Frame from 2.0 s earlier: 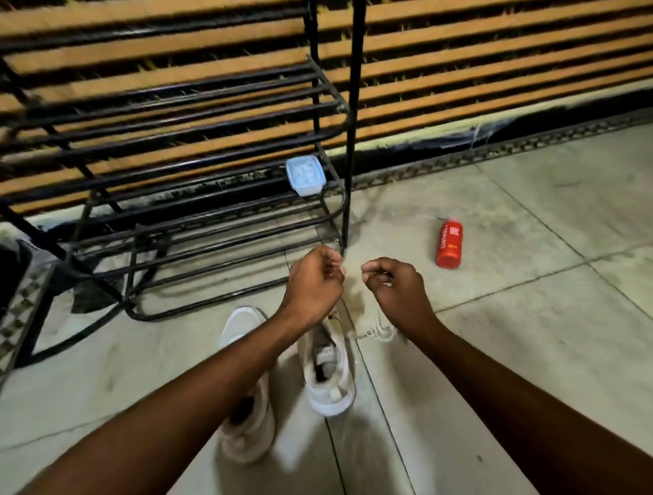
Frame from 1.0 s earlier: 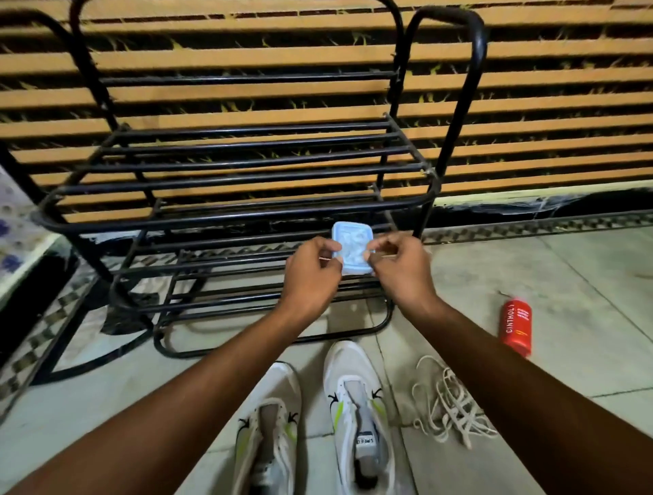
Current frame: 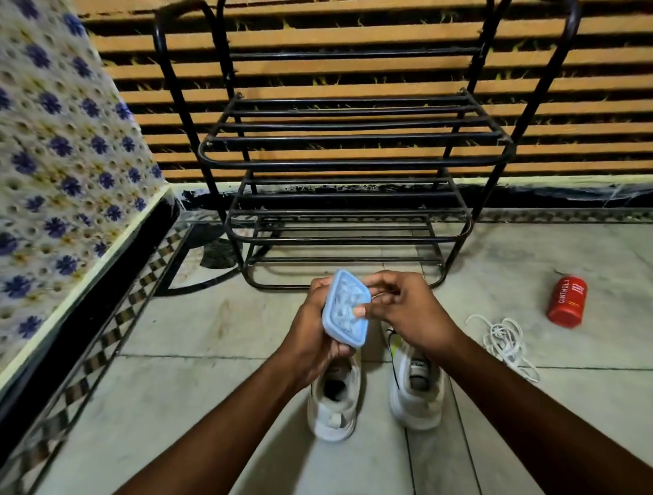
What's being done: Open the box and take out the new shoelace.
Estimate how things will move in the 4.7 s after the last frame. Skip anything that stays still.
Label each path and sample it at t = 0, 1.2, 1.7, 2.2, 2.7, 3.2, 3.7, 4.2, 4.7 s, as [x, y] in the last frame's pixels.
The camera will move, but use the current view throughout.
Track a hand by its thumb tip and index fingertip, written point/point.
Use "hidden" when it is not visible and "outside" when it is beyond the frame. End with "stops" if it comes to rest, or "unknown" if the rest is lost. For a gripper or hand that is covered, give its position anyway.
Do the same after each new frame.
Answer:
small white plastic box: [342, 310] [337, 349] [290, 337] [211, 355] [220, 366] [236, 369] [225, 368] [260, 348] [361, 344]
blue plastic lid: [347, 308] [345, 347] [318, 339] [261, 389] [251, 412] stops
bright white shoelace: hidden hidden [299, 328] [218, 346] [226, 358] [246, 358] [270, 331] [266, 326] [266, 326]
left hand: [349, 285]/[375, 297] [340, 323]/[355, 338] [290, 325]/[299, 336] [197, 339]/[218, 341] [204, 351]/[232, 353] [223, 349]/[246, 353] [212, 354]/[228, 357] [252, 331]/[271, 333] [333, 314]/[355, 326]
right hand: [354, 316]/[356, 287] [347, 335]/[342, 311] [324, 332]/[326, 313] [296, 369]/[280, 370] [271, 391]/[260, 382] [250, 363]/[247, 359] [273, 324]/[275, 319] [282, 315]/[281, 311] [387, 332]/[384, 320]

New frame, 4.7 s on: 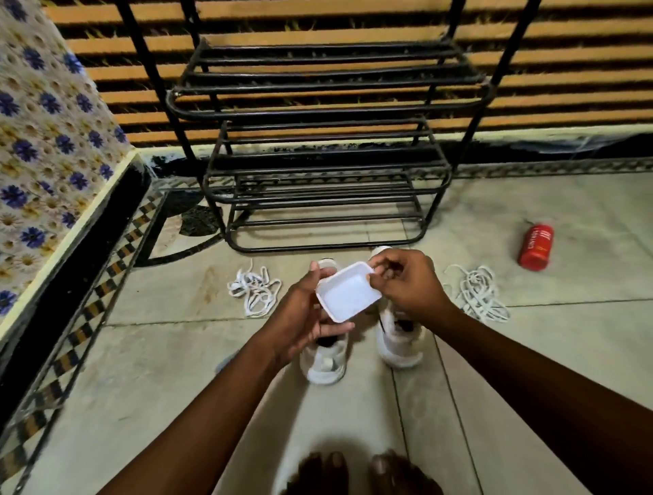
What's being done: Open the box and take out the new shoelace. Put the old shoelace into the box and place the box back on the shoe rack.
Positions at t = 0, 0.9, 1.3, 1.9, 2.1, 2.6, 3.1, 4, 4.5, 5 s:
small white plastic box: [348, 292] [480, 321] [501, 359] [493, 366] [487, 366] stops
off-white shoelace: [477, 293] [477, 293] [477, 293] [477, 293] [477, 293] [470, 291] [486, 305] [476, 341] [475, 340] [475, 355]
left hand: [319, 266]/[341, 277] [460, 340]/[450, 311] [477, 375]/[470, 343] [469, 368]/[476, 336] [460, 313]/[471, 294] [469, 314]/[472, 287] [492, 309]/[486, 300] [467, 360]/[472, 354] [461, 370]/[466, 363] [459, 361]/[466, 339]
right hand: [372, 280]/[368, 269] [503, 325]/[494, 308] [521, 360]/[514, 346] [507, 343]/[514, 339] [501, 330]/[509, 303] [483, 313]/[478, 308] [495, 315]/[499, 299] [511, 359]/[496, 353] [468, 330]/[473, 312] [496, 364]/[476, 351]

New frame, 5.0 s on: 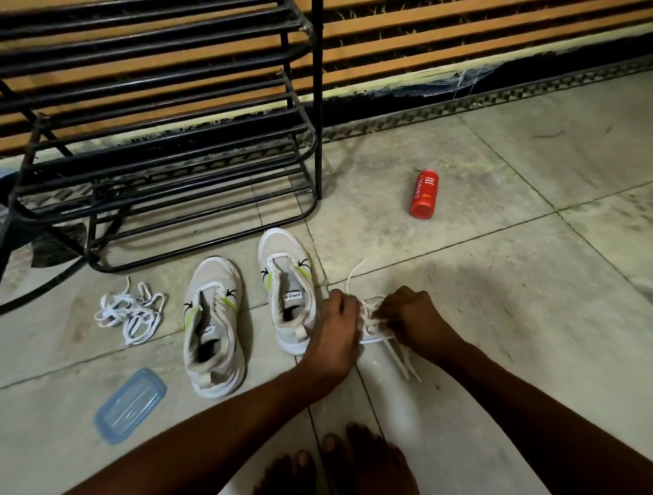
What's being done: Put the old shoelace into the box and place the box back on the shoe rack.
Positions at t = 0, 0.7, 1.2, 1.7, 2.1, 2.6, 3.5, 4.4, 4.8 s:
off-white shoelace: [373, 319] [387, 317] [387, 319] [388, 320] [386, 317] [377, 317] [386, 316] [375, 314] [386, 307]
left hand: [354, 332]/[358, 308] [366, 336]/[365, 327] [372, 320]/[368, 320] [369, 324]/[370, 320] [362, 331]/[369, 329] [380, 355]/[376, 324] [361, 334]/[363, 329] [375, 339]/[368, 323] [384, 332]/[380, 318]
right hand: [390, 324]/[372, 316] [403, 337]/[406, 301] [412, 350]/[405, 337] [411, 333]/[413, 334] [397, 311]/[397, 305] [385, 320]/[385, 325] [398, 333]/[408, 321] [383, 318]/[373, 309] [398, 323]/[381, 318]

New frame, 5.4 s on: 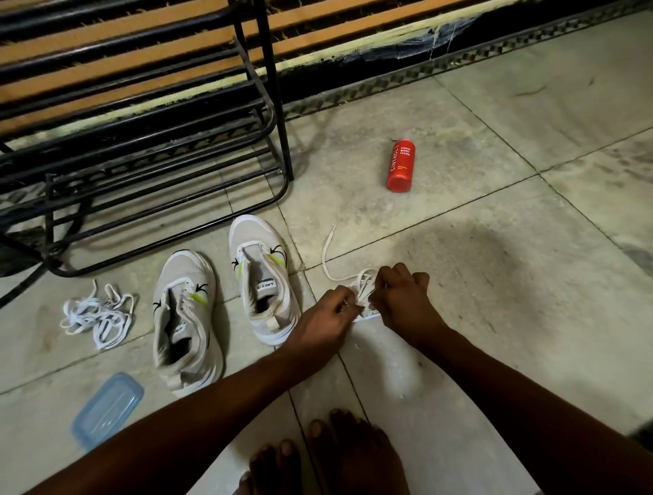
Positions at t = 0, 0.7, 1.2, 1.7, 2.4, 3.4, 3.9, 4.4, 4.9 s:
off-white shoelace: [364, 290] [360, 298] [352, 300] [357, 301] [366, 301] stops
left hand: [361, 318]/[360, 316] [356, 313]/[363, 300] [339, 304]/[338, 285] [340, 310]/[349, 297] [364, 316]/[356, 314] [354, 314]/[358, 312] [351, 308]/[346, 307] [364, 311]/[354, 313] [356, 305]/[351, 299]
right hand: [380, 307]/[382, 310] [372, 289]/[361, 276] [397, 328]/[363, 309] [377, 306]/[374, 307] [383, 321]/[370, 302] [391, 301]/[381, 296] [386, 305]/[382, 299] [381, 307]/[372, 310] [374, 274]/[363, 266]

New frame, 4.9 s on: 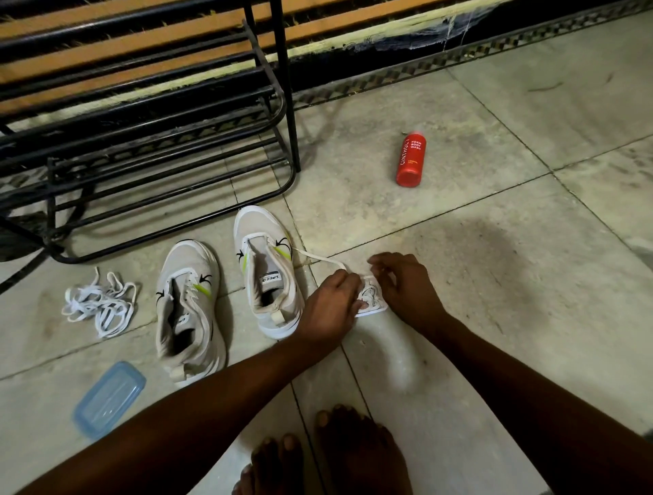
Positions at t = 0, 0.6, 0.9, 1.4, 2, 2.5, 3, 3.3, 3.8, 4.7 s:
off-white shoelace: [370, 293] [359, 292] [357, 292] [362, 295] [361, 296] [358, 296] [355, 294] [356, 295] [361, 294] [361, 291]
left hand: [362, 301]/[357, 294] [357, 318]/[351, 307] [351, 310]/[347, 303] [349, 318]/[350, 304] [349, 317]/[348, 295] [351, 299]/[350, 295] [350, 306]/[351, 305] [335, 304]/[343, 296] [345, 295]/[347, 296] [340, 292]/[343, 287]
right hand: [382, 270]/[371, 261] [345, 261]/[339, 254] [374, 275]/[367, 276] [385, 290]/[372, 292] [378, 284]/[367, 282] [363, 303]/[365, 294] [372, 300]/[367, 286] [378, 305]/[366, 294] [378, 290]/[359, 286] [379, 289]/[374, 286]

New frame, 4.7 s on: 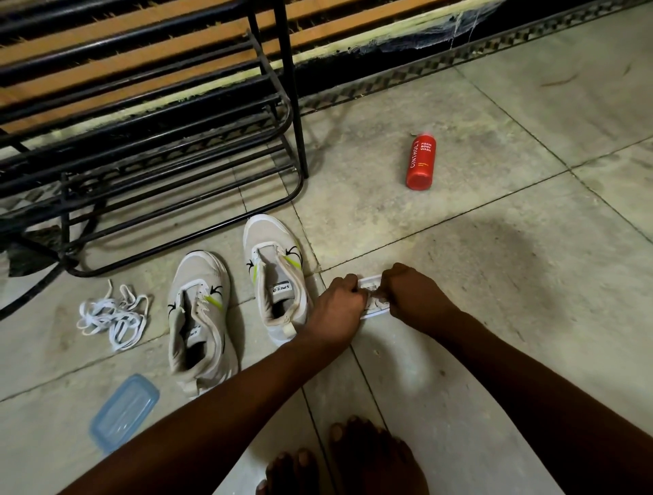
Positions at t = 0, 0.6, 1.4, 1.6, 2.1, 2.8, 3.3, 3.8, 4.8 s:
blue plastic lid: [124, 412] [124, 412] [124, 412] [124, 412] [124, 412] [154, 345] [251, 285] [363, 280] [368, 294]
off-white shoelace: [373, 299] [374, 297] [356, 300] [356, 300] [356, 300] [356, 300] [356, 300] [356, 300] [371, 298]
left hand: [352, 301]/[355, 295] [357, 297]/[362, 289] [342, 297]/[350, 281] [307, 294]/[307, 277] [132, 355]/[136, 354] [125, 358]/[101, 340] [214, 307]/[186, 266] [350, 310]/[333, 266] [353, 307]/[351, 287]
right hand: [392, 297]/[387, 293] [383, 291]/[378, 293] [374, 279]/[370, 273] [345, 273]/[337, 267] [254, 304]/[246, 292] [251, 318]/[240, 307] [245, 346]/[243, 284] [371, 314]/[366, 263] [379, 323]/[375, 289]

